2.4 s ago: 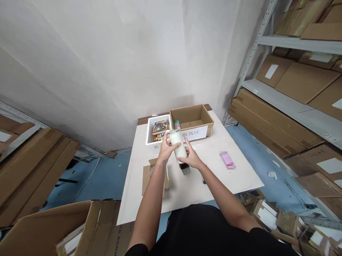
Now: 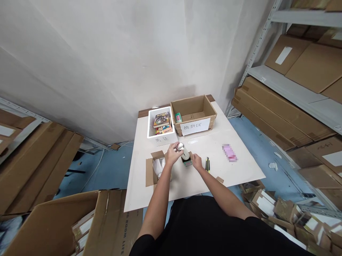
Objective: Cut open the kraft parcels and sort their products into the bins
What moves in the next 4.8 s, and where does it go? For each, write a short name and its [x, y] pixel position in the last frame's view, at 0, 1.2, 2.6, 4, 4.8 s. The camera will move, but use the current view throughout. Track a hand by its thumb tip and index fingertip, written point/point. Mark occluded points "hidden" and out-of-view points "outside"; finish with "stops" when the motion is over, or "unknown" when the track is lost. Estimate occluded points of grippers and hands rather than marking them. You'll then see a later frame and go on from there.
green product box with white top: [187, 160] [184, 159] [190, 157] [188, 116] [188, 116]
left hand: [183, 151]/[180, 142] [182, 157]/[181, 155] [185, 160]/[186, 156] unknown
right hand: [192, 154]/[191, 158] [188, 161]/[186, 158] [190, 165]/[191, 156] [184, 109]/[187, 103] [163, 165]/[161, 155]

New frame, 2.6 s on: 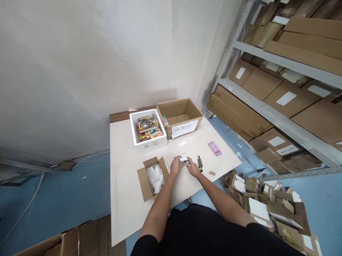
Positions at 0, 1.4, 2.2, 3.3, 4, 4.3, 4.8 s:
green product box with white top: [183, 159] [177, 120] stops
open kraft box with white packing: [154, 178] [154, 178] [157, 181] [245, 167] hidden hidden hidden
right hand: [187, 166]/[186, 157] [178, 112]/[179, 106] [163, 172]/[158, 162] [248, 188]/[248, 185] [308, 219]/[309, 213] [270, 187]/[270, 179] [201, 195]/[196, 185]

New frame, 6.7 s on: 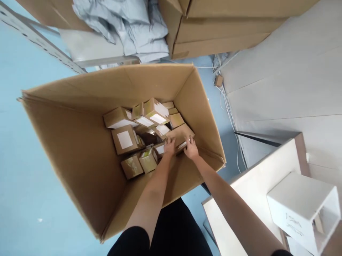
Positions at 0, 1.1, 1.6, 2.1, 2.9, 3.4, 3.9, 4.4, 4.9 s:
flat taped kraft parcel with white label: [180, 137] [173, 153] [234, 206] outside [269, 252] [267, 242] [261, 232] [263, 244] [266, 248]
yellow and black utility knife: outside outside outside outside outside outside outside [270, 251] outside
left hand: [178, 149]/[175, 138] [156, 168]/[154, 148] [213, 210]/[219, 189] [258, 250]/[259, 238] [270, 249]/[274, 244] [257, 240]/[267, 226] [259, 243]/[265, 221] [257, 255]/[265, 230] [256, 254]/[268, 231]
right hand: [186, 148]/[185, 137] [187, 162]/[190, 148] [239, 222]/[246, 211] outside outside/[259, 252] [259, 255]/[262, 249] outside outside/[278, 252] [271, 251]/[274, 235]

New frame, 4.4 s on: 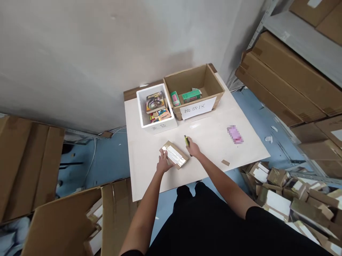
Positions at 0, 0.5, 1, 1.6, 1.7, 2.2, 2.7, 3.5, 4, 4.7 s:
yellow and black utility knife: [188, 144] [185, 151] [181, 158] [170, 148] [170, 147] [172, 146] [172, 148] [193, 173] [190, 157] [194, 161]
left hand: [176, 164]/[166, 150] [176, 165]/[165, 150] [176, 164]/[166, 150] [175, 166]/[168, 149] [175, 166]/[168, 149] [175, 166]/[169, 148] [173, 166]/[169, 148] [173, 166]/[168, 148] [171, 164]/[163, 154] [177, 157]/[177, 147]
right hand: [187, 146]/[187, 138] [171, 155]/[166, 147] [178, 163]/[175, 153] [169, 152]/[168, 147] [169, 151]/[168, 147] [170, 150]/[169, 145] [170, 153]/[170, 148] [190, 176]/[189, 169] [179, 157]/[190, 151] [192, 153]/[192, 159]

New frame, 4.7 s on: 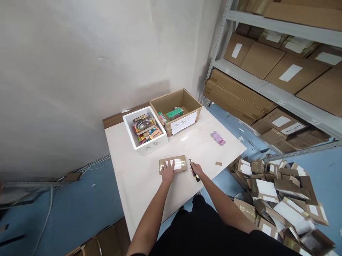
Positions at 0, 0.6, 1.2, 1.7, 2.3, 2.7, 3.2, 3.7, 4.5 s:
flat taped kraft parcel with white label: [173, 164] [175, 165] [175, 165] [178, 167] [182, 168] [181, 168] [182, 167] [187, 164] [159, 173]
yellow and black utility knife: [194, 170] [195, 166] [190, 167] [191, 151] [201, 158] [200, 162] [197, 164] [196, 156] [172, 170]
left hand: [177, 170]/[175, 160] [180, 170]/[176, 160] [170, 166]/[166, 161] [178, 174]/[179, 160] [186, 172]/[177, 166] [185, 172]/[177, 166] [180, 169]/[174, 165] [187, 177]/[183, 166] [164, 190]/[158, 180]
right hand: [190, 162]/[191, 168] [189, 160]/[193, 167] [183, 165]/[188, 166] [186, 155]/[190, 154] [194, 153]/[198, 157] [191, 158]/[197, 162] [192, 164]/[195, 164] [192, 151]/[192, 154] [167, 166]/[167, 168]

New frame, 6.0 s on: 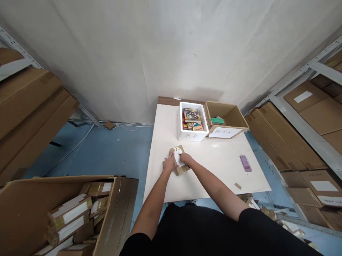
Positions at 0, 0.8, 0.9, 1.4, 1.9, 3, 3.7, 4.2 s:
flat taped kraft parcel with white label: [180, 160] [185, 162] [186, 163] [187, 161] [187, 162] [192, 166] [193, 164] [200, 167]
yellow and black utility knife: [181, 156] [200, 159] [201, 159] [204, 169] [205, 177] [209, 169] [210, 182] [220, 177]
left hand: [178, 166]/[174, 153] [186, 170]/[181, 163] [186, 169]/[184, 162] [185, 167]/[186, 159] [187, 164]/[186, 156] [195, 175]/[194, 163] [195, 172]/[193, 161] [203, 171]/[198, 163]
right hand: [175, 157]/[178, 156] [194, 161]/[200, 161] [198, 158]/[201, 161] [200, 161]/[202, 171] [201, 168]/[201, 176] [208, 163]/[207, 168] [208, 174]/[206, 183] [220, 172]/[220, 175]

